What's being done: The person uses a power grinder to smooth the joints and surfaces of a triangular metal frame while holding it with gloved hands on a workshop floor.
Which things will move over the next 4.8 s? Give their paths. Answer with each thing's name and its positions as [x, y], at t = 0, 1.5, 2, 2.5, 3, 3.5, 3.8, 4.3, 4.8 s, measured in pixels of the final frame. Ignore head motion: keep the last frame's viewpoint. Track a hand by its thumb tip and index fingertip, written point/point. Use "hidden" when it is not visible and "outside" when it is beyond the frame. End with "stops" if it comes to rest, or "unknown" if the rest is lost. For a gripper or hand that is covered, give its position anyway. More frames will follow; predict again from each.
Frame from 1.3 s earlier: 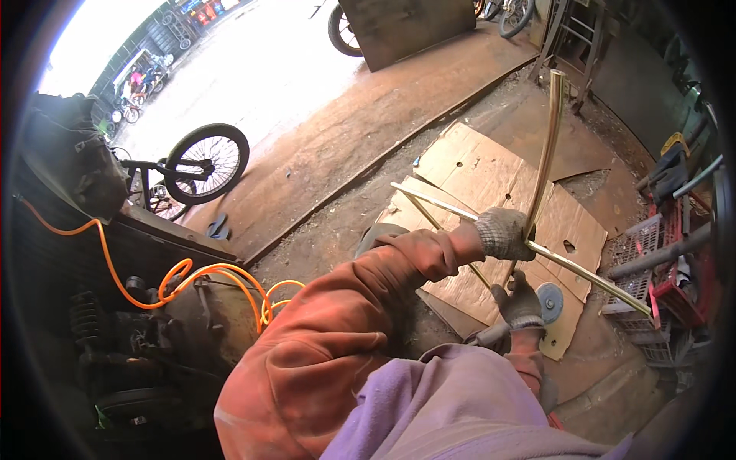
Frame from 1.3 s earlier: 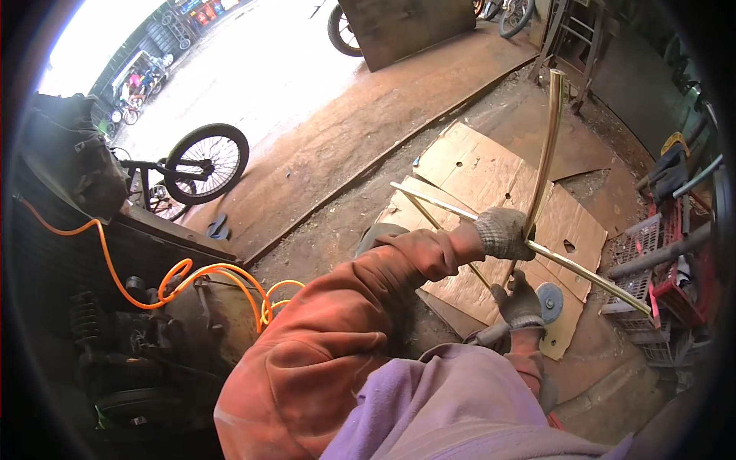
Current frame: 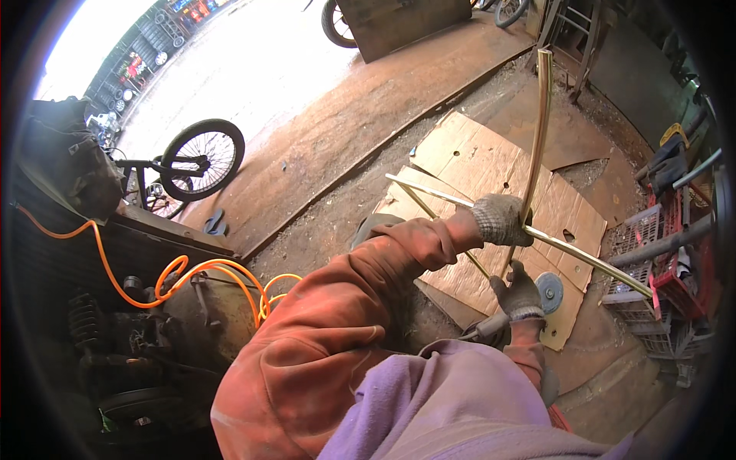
triangular brass-coloured metal tube frame: [526, 228] [524, 227] [525, 228] [524, 226] [523, 226] [522, 226] [520, 224] [514, 217] [516, 226]

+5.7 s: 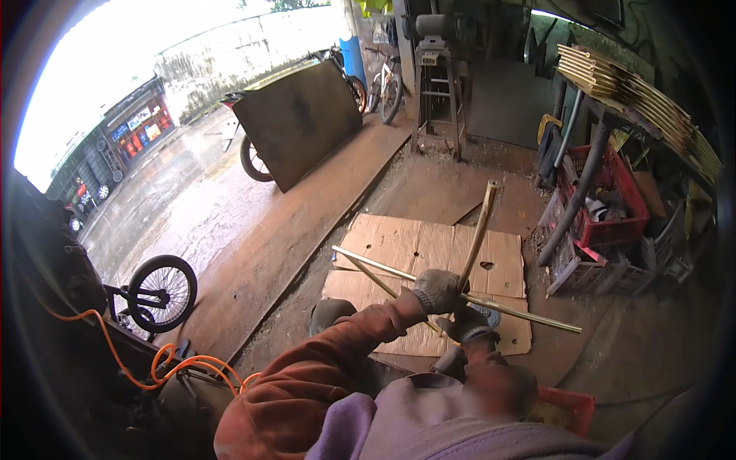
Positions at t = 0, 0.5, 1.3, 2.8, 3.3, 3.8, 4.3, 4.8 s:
triangular brass-coloured metal tube frame: [462, 296] [449, 290] [443, 288] [442, 282] stops
left hand: [460, 302]/[458, 294] [447, 295]/[449, 286] [444, 291]/[443, 284] [443, 286]/[440, 280] stops
right hand: [437, 323]/[449, 301] [434, 331]/[448, 316] [432, 335]/[447, 322] stops

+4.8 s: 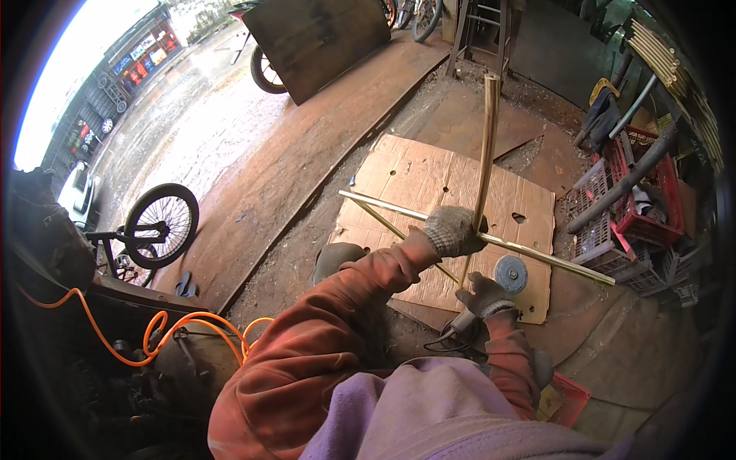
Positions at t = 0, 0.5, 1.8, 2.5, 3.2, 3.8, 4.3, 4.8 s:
triangular brass-coloured metal tube frame: [480, 236] [480, 235] [480, 233] [479, 233] [474, 228] [470, 241] [464, 205] [517, 187]
left hand: [483, 242]/[479, 232] [482, 243]/[479, 231] [484, 241]/[477, 231] [483, 240]/[477, 231] [483, 240]/[476, 225] [491, 247]/[483, 237] [471, 190]/[450, 193] [458, 165]/[453, 181]

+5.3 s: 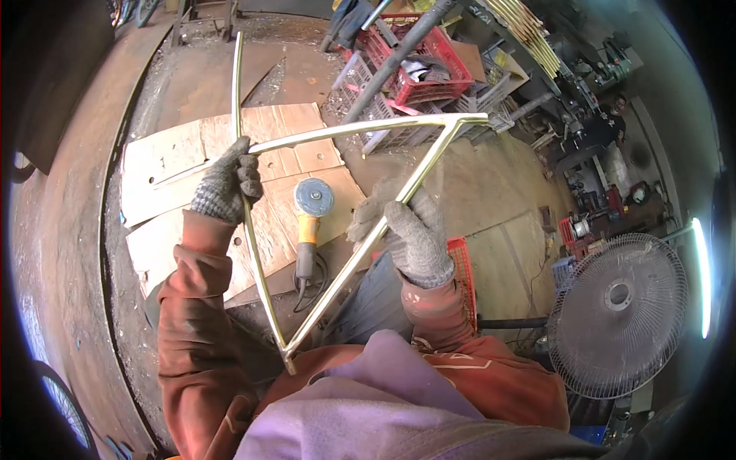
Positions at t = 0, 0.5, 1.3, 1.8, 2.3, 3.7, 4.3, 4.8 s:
triangular brass-coloured metal tube frame: [316, 135] [324, 141] [321, 140] [316, 139] [314, 144] [284, 185] [252, 217] [252, 190]
left hand: [242, 138]/[245, 153] [252, 144]/[262, 159] [239, 135]/[245, 142] [230, 131]/[243, 133] [229, 131]/[241, 133] [225, 125]/[226, 141] [186, 108]/[175, 123] [181, 108]/[170, 128]
right hand: [393, 205]/[382, 191] [393, 219]/[379, 210] [371, 239]/[365, 223] [369, 236]/[363, 221] [367, 236]/[360, 221] [350, 265]/[344, 249] [312, 234]/[329, 228] [303, 237]/[313, 234]

